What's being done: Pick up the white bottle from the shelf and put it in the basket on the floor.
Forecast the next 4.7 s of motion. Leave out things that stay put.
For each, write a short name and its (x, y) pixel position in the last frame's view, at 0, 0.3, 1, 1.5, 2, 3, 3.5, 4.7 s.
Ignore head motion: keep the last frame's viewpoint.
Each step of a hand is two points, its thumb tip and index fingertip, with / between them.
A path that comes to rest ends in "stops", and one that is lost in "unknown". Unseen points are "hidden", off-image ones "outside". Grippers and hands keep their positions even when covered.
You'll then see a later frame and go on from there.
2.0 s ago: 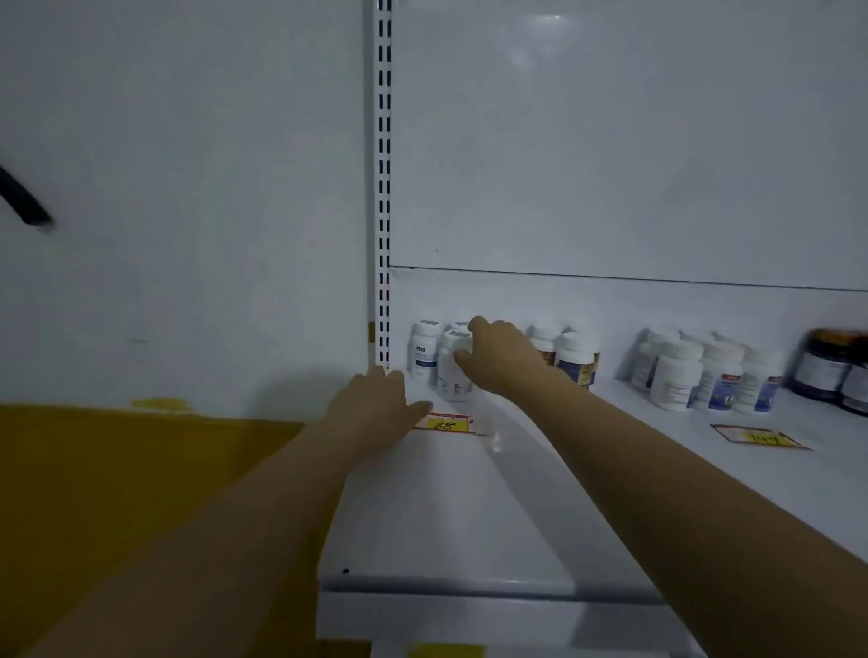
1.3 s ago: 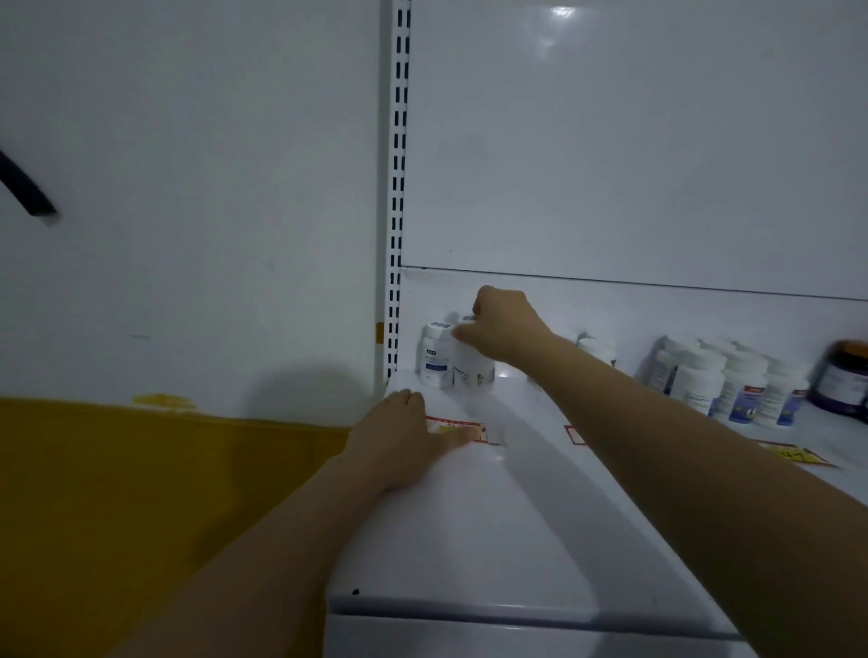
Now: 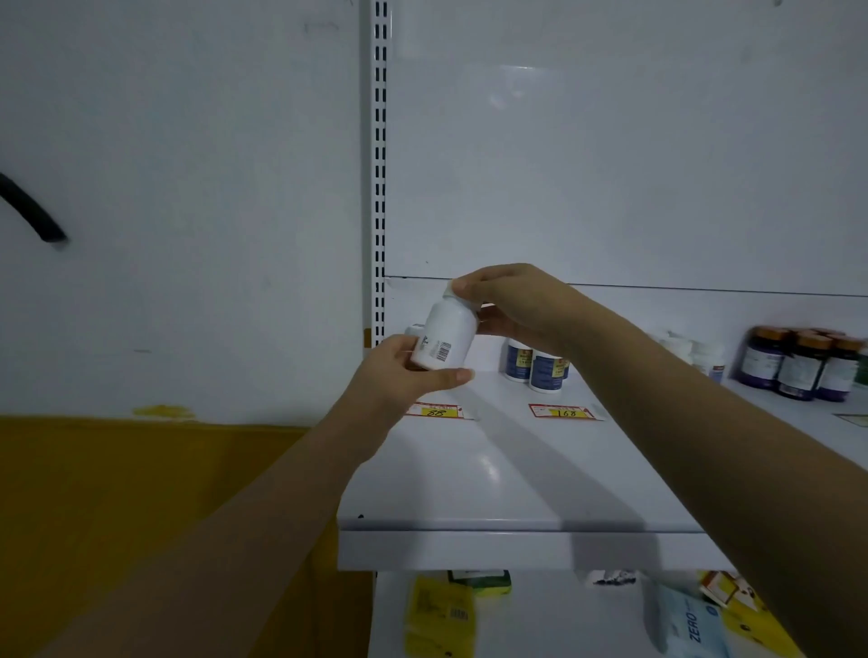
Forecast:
white bottle with thin blue stripe: (446, 332) (473, 330) (475, 350) (491, 363) (312, 365) (30, 540) (165, 645) outside
left hand: (465, 368)/(443, 345) (482, 386)/(487, 363) (488, 391)/(470, 361) (438, 396)/(407, 378) (283, 419)/(261, 395) outside outside outside
right hand: (452, 285)/(445, 292) (481, 282)/(455, 275) (474, 314)/(462, 305) (468, 335)/(475, 318) (294, 341)/(302, 318) (33, 539)/(50, 528) (166, 641)/(175, 627) outside

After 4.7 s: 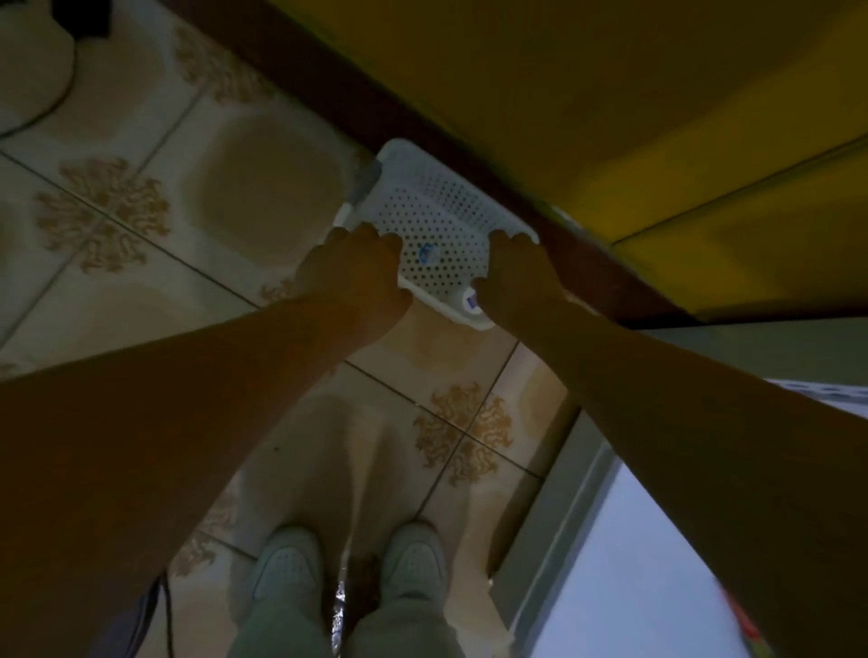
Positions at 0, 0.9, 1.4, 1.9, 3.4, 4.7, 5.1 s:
white bottle with thin blue stripe: (473, 300) (514, 346) (514, 346) hidden hidden hidden hidden

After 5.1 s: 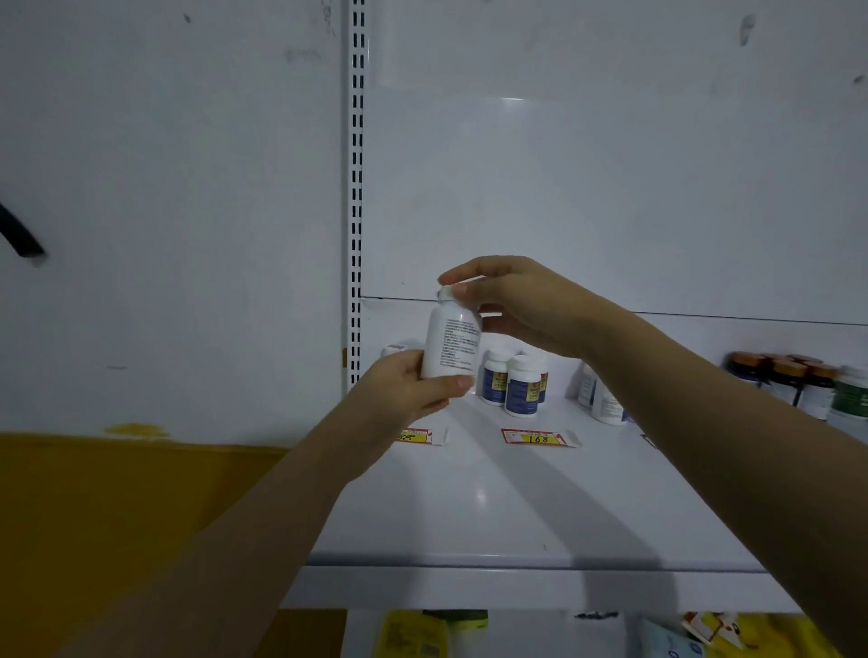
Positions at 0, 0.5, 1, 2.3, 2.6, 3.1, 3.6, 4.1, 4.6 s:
white bottle with thin blue stripe: (452, 336) (458, 344) (455, 364) (422, 383) stops
white bottle with thin blue stripe: (393, 351) (393, 351) (393, 351) (394, 377) (401, 346) (434, 341) (458, 341) (457, 338) (447, 338)
left hand: (469, 381)/(456, 356) (473, 390)/(456, 357) (446, 424)/(410, 383) (449, 451)/(387, 406) (420, 397)/(394, 384) (444, 381)/(433, 371) (464, 371)/(458, 365) (466, 380)/(454, 362) (467, 370)/(440, 346)
right hand: (452, 289)/(439, 287) (464, 294)/(444, 295) (451, 324)/(451, 317) (387, 349)/(390, 341) (389, 317)/(390, 303) (429, 304)/(430, 307) (434, 290)/(460, 303) (444, 292)/(449, 300) (445, 296)/(442, 305)

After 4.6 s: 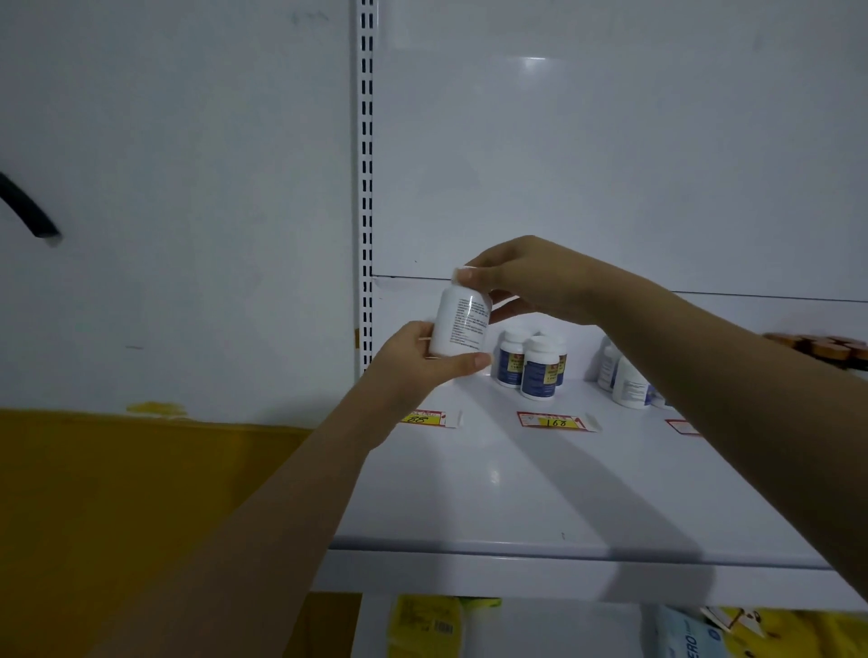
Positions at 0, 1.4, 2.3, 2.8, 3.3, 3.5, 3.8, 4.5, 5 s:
white bottle with thin blue stripe: (461, 316) (443, 312) (432, 350) (411, 334) (408, 353) stops
left hand: (482, 350)/(454, 325) (459, 359)/(442, 306) (452, 378)/(421, 352) (457, 413)/(390, 369) (462, 433)/(397, 387) (462, 435)/(397, 386) (460, 431)/(395, 381) (609, 429)/(532, 382) (596, 433)/(510, 394)
right hand: (460, 272)/(456, 282) (447, 325)/(436, 273) (419, 305)/(436, 313) (403, 308)/(405, 289) (407, 332)/(408, 325) (402, 332)/(406, 328) (428, 320)/(426, 300) (560, 333)/(561, 320) (534, 345)/(541, 340)

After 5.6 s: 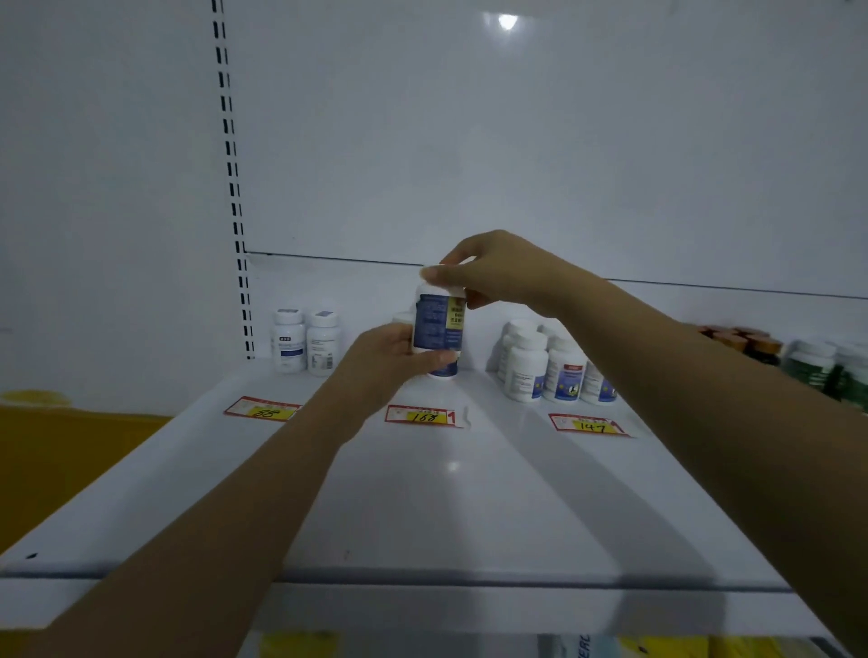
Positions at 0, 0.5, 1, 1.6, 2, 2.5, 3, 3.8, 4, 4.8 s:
bottle with blue and yellow label: (439, 316) (451, 324) (441, 337) (438, 356) (214, 356) outside outside (47, 587) (76, 657) outside
left hand: (452, 347)/(441, 334) (463, 362)/(437, 340) (455, 369)/(419, 334) (402, 408)/(360, 382) (212, 427)/(164, 393) outside outside (35, 632)/(28, 621) outside outside
right hand: (420, 267)/(440, 280) (447, 271)/(450, 292) (441, 297)/(442, 284) (419, 320)/(418, 300) (206, 318)/(213, 288) outside outside (73, 587)/(85, 571) (96, 657)/(107, 641) outside

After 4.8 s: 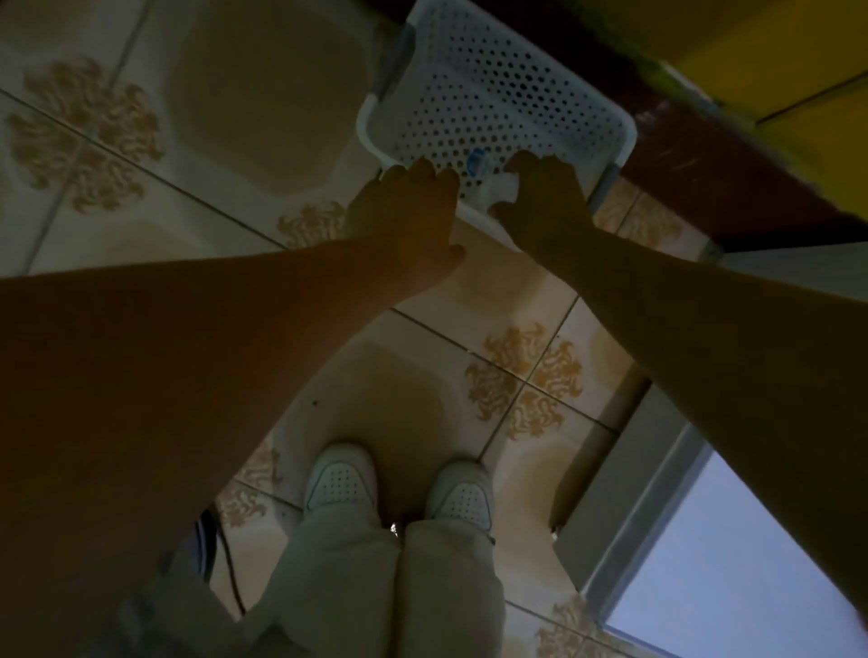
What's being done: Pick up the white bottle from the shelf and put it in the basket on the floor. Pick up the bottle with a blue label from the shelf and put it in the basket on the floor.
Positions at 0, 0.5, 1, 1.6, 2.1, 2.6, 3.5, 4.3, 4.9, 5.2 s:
bottle with blue and yellow label: (499, 194) (591, 169) (591, 169) hidden hidden hidden hidden hidden hidden hidden
left hand: (465, 242)/(446, 186) (533, 209)/(485, 48) unknown
right hand: (492, 202)/(508, 163) (652, 2)/outside unknown

